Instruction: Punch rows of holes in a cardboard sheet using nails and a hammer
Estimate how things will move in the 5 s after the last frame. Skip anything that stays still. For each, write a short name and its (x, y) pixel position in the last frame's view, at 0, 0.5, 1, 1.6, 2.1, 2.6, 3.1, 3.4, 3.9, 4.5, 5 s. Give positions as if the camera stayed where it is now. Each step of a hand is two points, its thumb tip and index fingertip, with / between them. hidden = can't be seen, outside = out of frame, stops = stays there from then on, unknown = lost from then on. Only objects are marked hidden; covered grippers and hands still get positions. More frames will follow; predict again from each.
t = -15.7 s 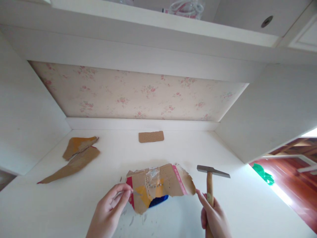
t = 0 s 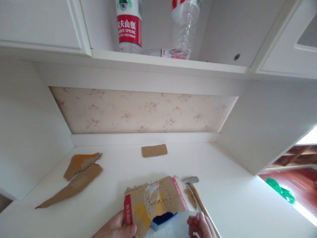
torn cardboard sheet with red stripes and yellow print: (156, 200) (154, 199) (158, 189) (153, 159) (150, 165) stops

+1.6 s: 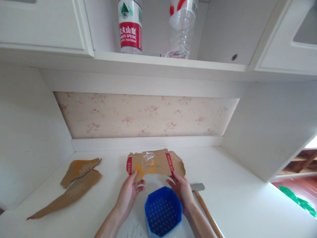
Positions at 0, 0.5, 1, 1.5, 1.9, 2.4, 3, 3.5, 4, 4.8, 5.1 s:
torn cardboard sheet with red stripes and yellow print: (155, 163) (152, 170) (150, 171) stops
left hand: (140, 171)/(141, 170) (144, 176)/(144, 178) (141, 176)/(139, 173) (137, 174)/(138, 173) (137, 174)/(138, 170) (137, 174)/(137, 169) (138, 175)/(135, 169) (137, 174)/(136, 169) (137, 174)/(138, 171) (136, 175)/(137, 170) (137, 175)/(136, 169)
right hand: (173, 172)/(173, 173) (166, 181)/(164, 183) (164, 186)/(163, 186) (164, 184)/(164, 186) (164, 184)/(163, 184) (164, 185)/(163, 185) (164, 177)/(162, 187) stops

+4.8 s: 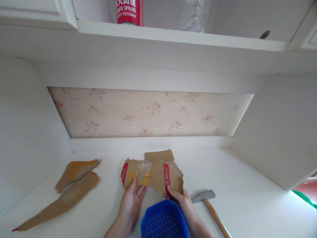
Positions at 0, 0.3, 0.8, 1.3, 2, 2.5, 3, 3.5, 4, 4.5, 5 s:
right hand: (169, 184)/(167, 195) (169, 184)/(167, 196) (169, 184)/(169, 191) (165, 186)/(165, 190) (156, 186)/(153, 180) (158, 186)/(155, 182) stops

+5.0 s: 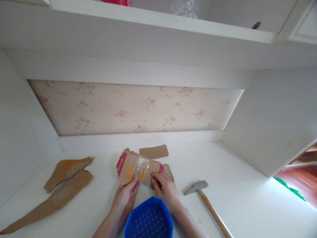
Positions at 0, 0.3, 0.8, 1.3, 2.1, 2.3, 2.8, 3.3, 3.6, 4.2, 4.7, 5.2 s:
torn cardboard sheet with red stripes and yellow print: (145, 168) (144, 168) (145, 168) (145, 168) (142, 166) (143, 165) (139, 166) (142, 169) (136, 168) (126, 164) (134, 166) (139, 169)
small metal nails: hidden hidden hidden hidden hidden hidden hidden (144, 162) (165, 162) (161, 176) (162, 177) hidden
left hand: (136, 178)/(133, 168) (136, 177)/(132, 167) (136, 177)/(132, 167) (136, 176)/(133, 167) (138, 176)/(137, 172) (139, 175)/(138, 172) (140, 173)/(138, 168) (136, 174)/(136, 170) (127, 174)/(126, 167) (119, 176)/(117, 173) (125, 174)/(123, 171) (130, 174)/(131, 170)
right hand: (154, 180)/(150, 177) (154, 180)/(150, 177) (153, 180)/(150, 178) (154, 180)/(150, 178) (145, 173)/(143, 171) (142, 170)/(141, 174) (142, 170)/(141, 173) (148, 163)/(147, 166) (169, 161)/(168, 164) (166, 175)/(164, 178) (166, 177)/(163, 179) (163, 179)/(161, 180)

